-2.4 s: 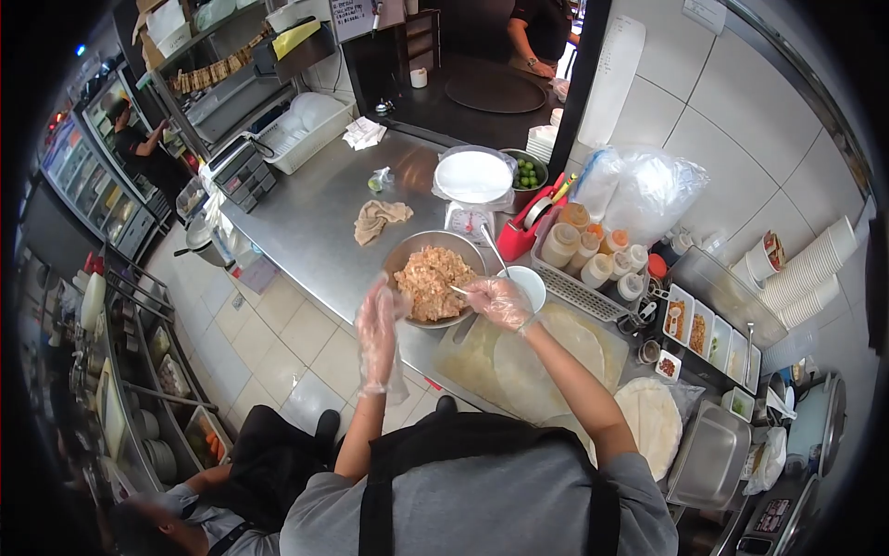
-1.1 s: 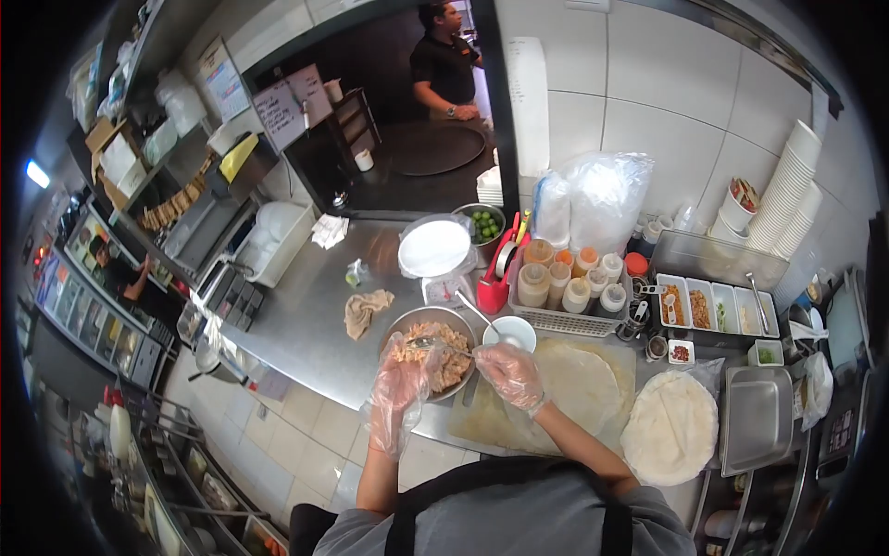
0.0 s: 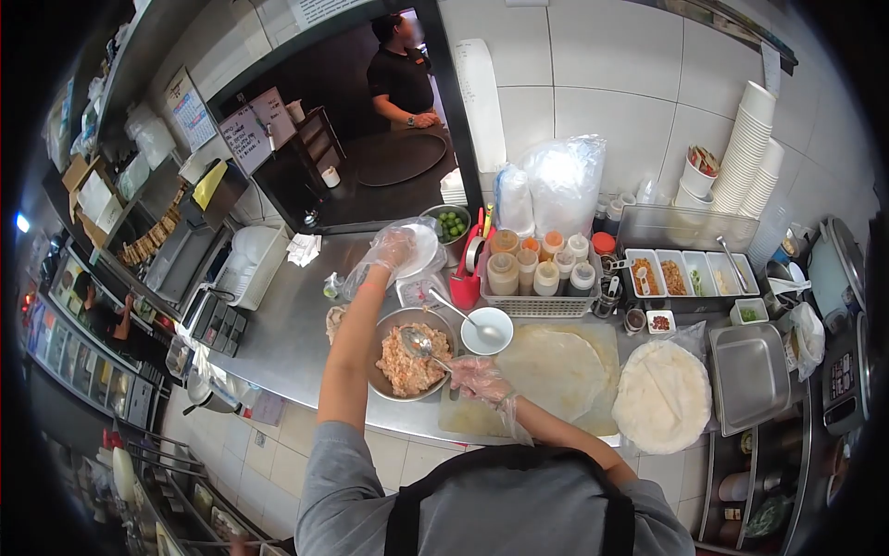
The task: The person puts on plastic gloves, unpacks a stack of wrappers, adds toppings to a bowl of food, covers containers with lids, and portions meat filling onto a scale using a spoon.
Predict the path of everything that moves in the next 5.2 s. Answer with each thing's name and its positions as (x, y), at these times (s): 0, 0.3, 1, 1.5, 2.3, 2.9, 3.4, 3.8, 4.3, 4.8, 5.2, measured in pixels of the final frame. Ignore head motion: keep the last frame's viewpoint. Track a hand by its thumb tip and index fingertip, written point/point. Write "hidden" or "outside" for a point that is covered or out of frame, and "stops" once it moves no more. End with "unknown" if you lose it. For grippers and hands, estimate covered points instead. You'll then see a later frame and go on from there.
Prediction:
metal serving spoon: (428, 352) (423, 355) (419, 373) (416, 384) (406, 369) (419, 345) (410, 378) (414, 376) (419, 372) (425, 367) (430, 363)
small portion of meat filling: hidden hidden hidden (408, 387) (385, 317) (369, 261) (395, 255) stops
left hand: (413, 253)/(412, 240) (423, 242)/(403, 201) (358, 368)/(329, 360) (361, 367)/(334, 363) (370, 373)/(386, 359) (343, 250)/(363, 246) (379, 222)/(387, 237) (361, 209)/(366, 207) (344, 321)/(321, 290) (303, 369)/(304, 332) (350, 411)/(364, 370)
right hand: (452, 374)/(447, 367) (451, 378)/(447, 372) (426, 377)/(423, 374) (436, 385)/(437, 387) (450, 364)/(436, 356) (459, 359)/(453, 352) (449, 383)/(440, 374) (441, 377)/(439, 373) (418, 379)/(418, 364) (414, 391)/(399, 381) (411, 315)/(412, 314)

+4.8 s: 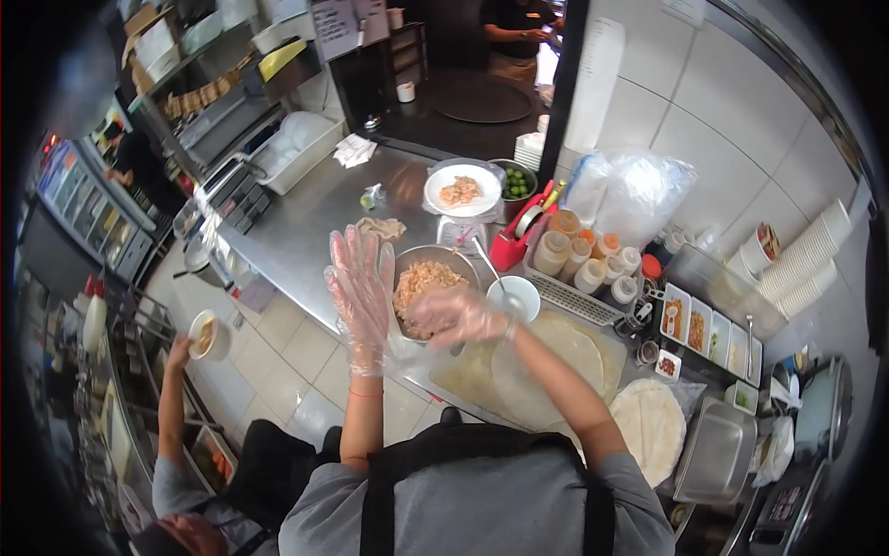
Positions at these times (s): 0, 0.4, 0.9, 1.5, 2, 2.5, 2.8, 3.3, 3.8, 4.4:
left hand: (327, 276)/(339, 236) (361, 338)/(386, 296) (366, 344)/(398, 312) (372, 326)/(420, 303) (481, 325)/(530, 347) (493, 364)/(508, 374) (482, 374)/(496, 374) (497, 357)/(512, 363) (472, 352)/(472, 343) (583, 329)/(593, 320)
right hand: (431, 338)/(420, 322) (445, 256)/(446, 254) (443, 209)/(445, 209) (468, 155)/(474, 133) (546, 354)/(547, 343) (664, 348)/(675, 315) (619, 347)/(625, 313) (524, 379)/(528, 371) (664, 290)/(651, 256) (665, 279)/(660, 254)

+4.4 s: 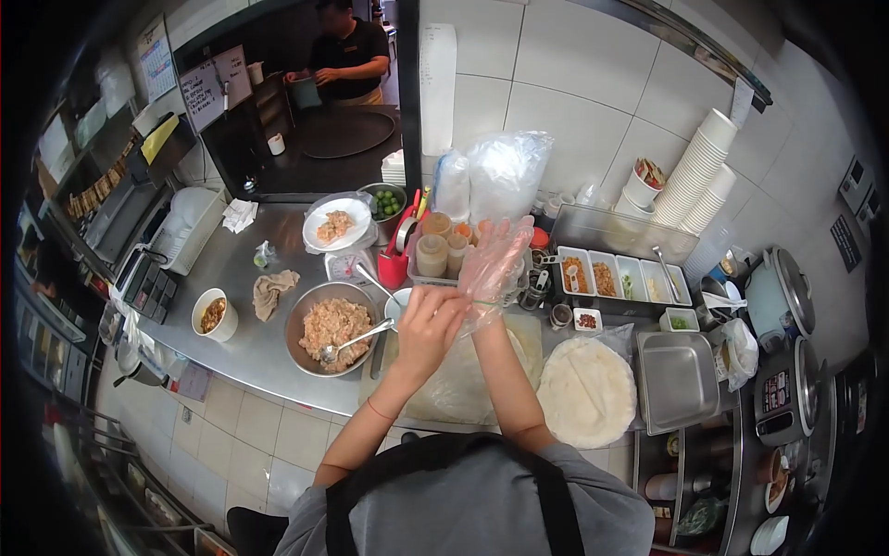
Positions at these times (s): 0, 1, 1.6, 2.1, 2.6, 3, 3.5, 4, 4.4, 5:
white paper bowl of saucy food: (214, 316) (214, 316) (214, 316) (214, 316) (214, 316) (213, 315) (224, 326) (347, 282) (524, 298) (632, 273)
left hand: (462, 311)/(465, 299) (512, 356)/(497, 312) (504, 306)/(454, 240) (470, 288)/(431, 252) (268, 299)/(273, 297) (218, 322)/(223, 327) (223, 346)/(217, 344) (317, 310)/(328, 299) (499, 311)/(500, 308) (615, 271)/(609, 272)
right hand: (529, 239)/(524, 220) (544, 242)/(543, 241) (487, 285)/(485, 277) (469, 330)/(464, 310) (489, 360)/(493, 344) (488, 351)/(492, 333) (569, 318)/(572, 306) (646, 279)/(644, 281) (661, 287)/(660, 288) (660, 291)/(661, 292)

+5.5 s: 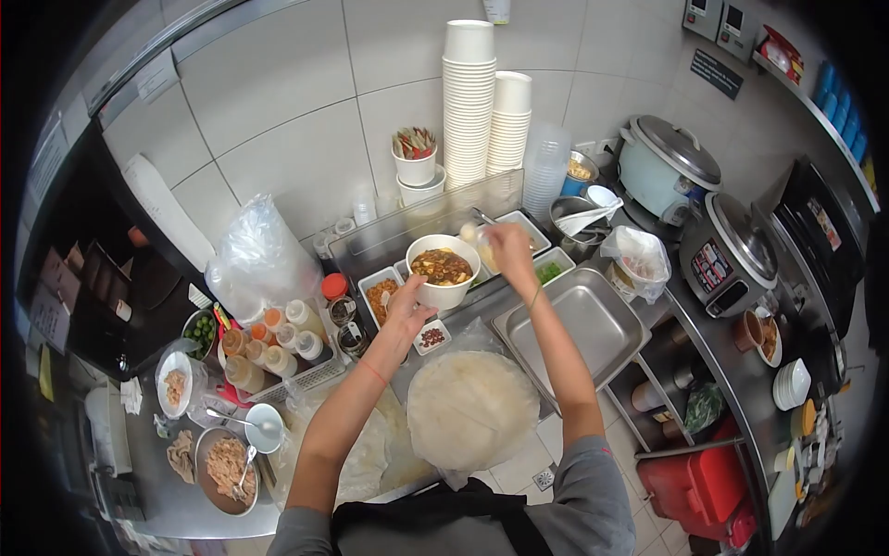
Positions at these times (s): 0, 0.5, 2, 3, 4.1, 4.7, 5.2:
white paper bowl of saucy food: (442, 270) (439, 276) (397, 293) (410, 291) (409, 298) (297, 442) (213, 540)
long metal condiment spoon: (476, 234) (478, 220) (501, 229) (501, 229) (501, 229) (501, 229) hidden
left hand: (423, 275)/(422, 275) (423, 284)/(420, 281) (373, 309)/(379, 306) (389, 303)/(391, 301) (386, 313)/(390, 309) (275, 476)/(281, 463) outside/(214, 552)
right hand: (490, 235)/(487, 232) (471, 250)/(463, 241) (464, 264)/(464, 265) (447, 274)/(435, 265) (435, 277)/(431, 270) (290, 382)/(256, 377) (153, 493)/(169, 510)

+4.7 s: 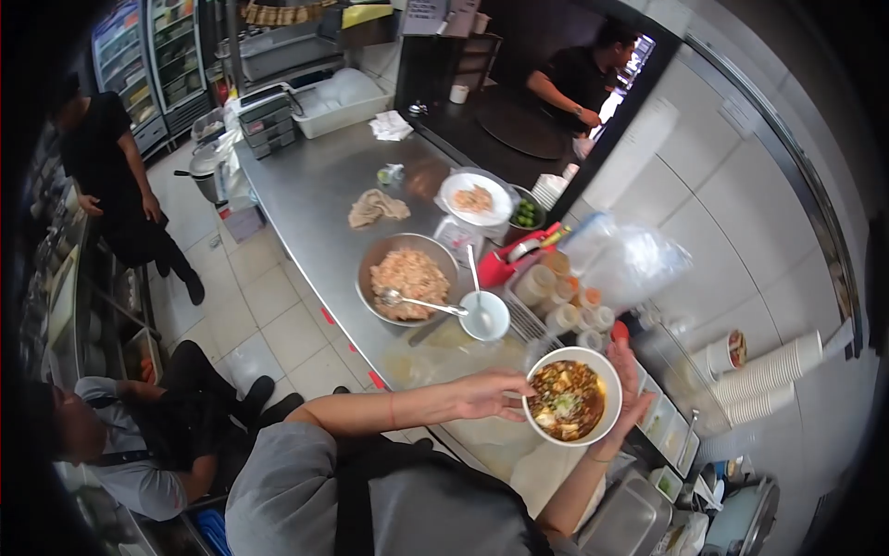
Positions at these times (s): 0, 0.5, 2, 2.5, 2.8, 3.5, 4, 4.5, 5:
white paper bowl of saucy food: (571, 398) (339, 290) (324, 175) stops
left hand: (530, 389)/(538, 386) (299, 291)/(316, 289) (334, 87)/(337, 82) (340, 79)/(341, 80) (337, 76)/(336, 72) (351, 79)/(354, 80) (340, 92)/(344, 88) (346, 89)/(351, 89) (340, 90)/(342, 88)
right hand: (657, 395)/(626, 350) (369, 202)/(340, 219) (330, 185)/(336, 188) (317, 170)/(323, 175) (317, 171)/(323, 175) (327, 89)/(332, 83) (359, 97)/(367, 91) (360, 91)/(360, 81) (368, 98)/(368, 94)

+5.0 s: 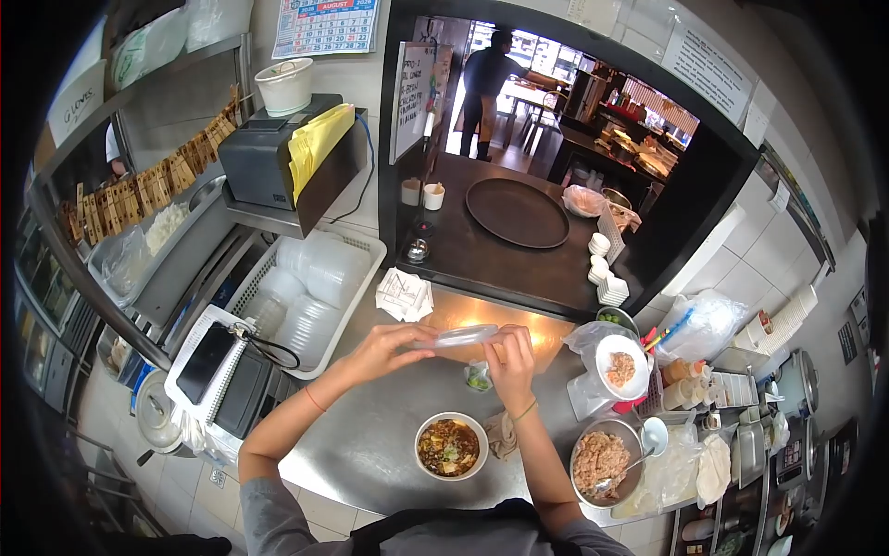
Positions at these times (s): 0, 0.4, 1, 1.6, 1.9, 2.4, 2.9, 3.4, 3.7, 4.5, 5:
white paper bowl of saucy food: (450, 448) (450, 448) (450, 448) (450, 448) (450, 448) (448, 444) (448, 447) (449, 448) (448, 440) (463, 425) (463, 425)
clear round plastic lid: (461, 336) (451, 349) (442, 355) (464, 425) (453, 441) (448, 441) (448, 444) (449, 446) (448, 437) (464, 423) (464, 423)
clear round plastic lid: hidden hidden (442, 335) (314, 244) hidden hidden hidden hidden hidden hidden hidden
crumpled beige cloth: (500, 435) (500, 435) (500, 435) (500, 435) (500, 435) (500, 435) (500, 435) (500, 435) (500, 435) (512, 456) (562, 453)
left hand: (428, 349)/(430, 344) (420, 347)/(421, 344) (422, 329)/(427, 327) (325, 256)/(325, 245) (412, 371)/(407, 360) (427, 420)/(421, 411) (435, 414)/(437, 411) (437, 411)/(443, 411) (415, 419)/(414, 409) (443, 448)/(433, 420) (581, 472)/(589, 459)
right hand: (489, 343)/(495, 342) (487, 349)/(489, 345) (472, 372)/(475, 368) (480, 453)/(484, 451) (471, 445)/(476, 424) (470, 425)/(479, 408) (462, 412)/(457, 412) (459, 409)/(451, 416) (484, 400)/(487, 389) (523, 447)/(527, 434) (624, 434)/(622, 426)

